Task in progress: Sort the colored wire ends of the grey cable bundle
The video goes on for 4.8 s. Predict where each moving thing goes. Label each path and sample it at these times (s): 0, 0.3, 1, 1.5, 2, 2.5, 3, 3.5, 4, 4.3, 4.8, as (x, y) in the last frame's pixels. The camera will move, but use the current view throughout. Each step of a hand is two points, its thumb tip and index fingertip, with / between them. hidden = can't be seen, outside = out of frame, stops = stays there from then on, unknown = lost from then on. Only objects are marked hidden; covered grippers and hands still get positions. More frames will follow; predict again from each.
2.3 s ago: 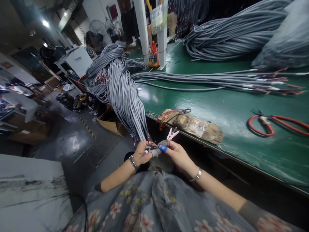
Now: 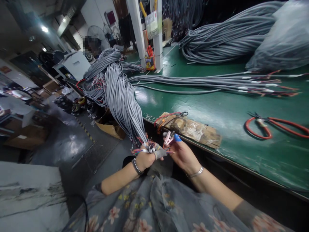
left hand: (169, 149)/(162, 158) (169, 148)/(163, 157) (165, 149)/(160, 158) (168, 145)/(163, 154) (165, 146)/(161, 155) (164, 150)/(160, 160) (165, 158)/(157, 163) (165, 151)/(160, 159) (172, 149)/(161, 155) (172, 150)/(162, 157) (168, 147)/(162, 157)
right hand: (174, 133)/(165, 137) (176, 134)/(165, 140) (174, 133)/(166, 136) (173, 134)/(163, 137) (172, 135)/(165, 136) (167, 151)/(163, 150) (159, 154)/(163, 154) (168, 146)/(166, 148) (173, 135)/(163, 136) (175, 133)/(164, 136) (172, 134)/(164, 136)

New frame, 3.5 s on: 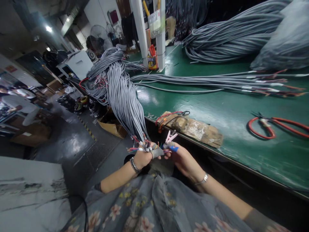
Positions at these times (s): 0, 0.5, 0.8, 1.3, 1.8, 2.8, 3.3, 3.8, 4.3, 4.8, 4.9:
left hand: (166, 149)/(160, 157) (173, 148)/(162, 153) (173, 149)/(163, 155) (169, 145)/(163, 155) (169, 146)/(163, 154) unknown
right hand: (170, 144)/(167, 146) (175, 133)/(164, 134) (177, 132)/(166, 134) (174, 133)/(165, 135) (175, 132)/(166, 134) (167, 152)/(165, 152) (160, 150)/(161, 151) (164, 147)/(167, 152) (162, 146)/(164, 148) stops

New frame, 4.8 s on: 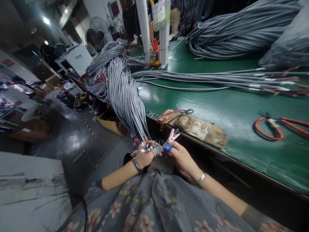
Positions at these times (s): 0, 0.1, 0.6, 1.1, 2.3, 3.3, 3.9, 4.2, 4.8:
left hand: (165, 145)/(160, 154) (165, 145)/(160, 154) (165, 147)/(160, 155) (163, 150)/(159, 157) (161, 145)/(159, 152) (172, 146)/(166, 154) (171, 143)/(165, 153) (172, 145)/(165, 151) (170, 157)/(160, 159)
right hand: (163, 145)/(165, 147) (163, 145)/(165, 148) (162, 145)/(162, 146) (159, 147)/(159, 148) (173, 140)/(173, 144) (182, 130)/(167, 133) (178, 131)/(167, 134) (179, 131)/(168, 133) (163, 150)/(164, 149)

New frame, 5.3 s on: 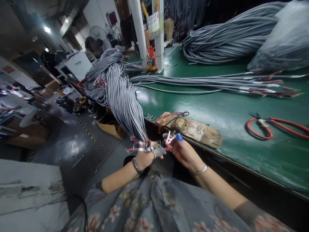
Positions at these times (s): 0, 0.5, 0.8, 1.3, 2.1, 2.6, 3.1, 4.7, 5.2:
left hand: (166, 148)/(162, 155) (172, 148)/(167, 156) (171, 148)/(166, 156) (172, 151)/(164, 159) (172, 149)/(165, 157) (169, 147)/(163, 154) (171, 147)/(164, 155) (167, 159)/(159, 162) (164, 147)/(160, 155)
right hand: (176, 135)/(166, 138) (177, 133)/(164, 136) (176, 133)/(166, 135) (175, 133)/(167, 136) (176, 133)/(166, 136) (175, 134)/(167, 139) (174, 133)/(166, 135) (162, 152)/(163, 152) (165, 149)/(166, 151)

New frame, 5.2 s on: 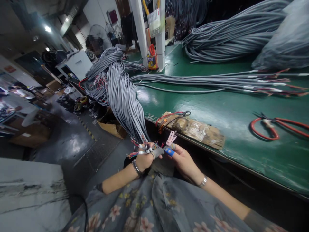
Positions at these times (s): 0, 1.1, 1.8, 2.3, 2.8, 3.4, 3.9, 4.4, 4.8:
right hand: (165, 149)/(166, 151) (164, 147)/(166, 152) (174, 136)/(169, 143) (175, 134)/(164, 134) (176, 134)/(168, 134) (175, 134)/(167, 135) (180, 133)/(167, 135) (178, 134)/(167, 136) (177, 132)/(167, 134)

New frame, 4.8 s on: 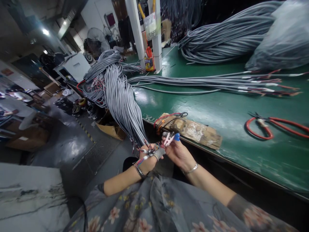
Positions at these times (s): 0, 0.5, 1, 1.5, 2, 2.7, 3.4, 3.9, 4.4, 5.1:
grey cable bundle with colored wire ends: (140, 134) (139, 134) (140, 134) (140, 135) (136, 136) (132, 138) (133, 138) (137, 140) (135, 143) (132, 146)
left hand: (165, 148)/(163, 157) (161, 148)/(159, 157) (164, 148)/(161, 156) (160, 150)/(157, 157) (157, 156)/(158, 150) (155, 158)/(156, 154) (145, 156)/(150, 150) (151, 163)/(150, 157) unknown
right hand: (175, 133)/(165, 136) (175, 134)/(167, 136) (173, 135)/(167, 136) (177, 137)/(168, 138) (178, 150)/(170, 150) (145, 159)/(141, 153) (162, 164)/(162, 159) (164, 160)/(164, 158) (162, 167)/(162, 163) (146, 166)/(146, 163)

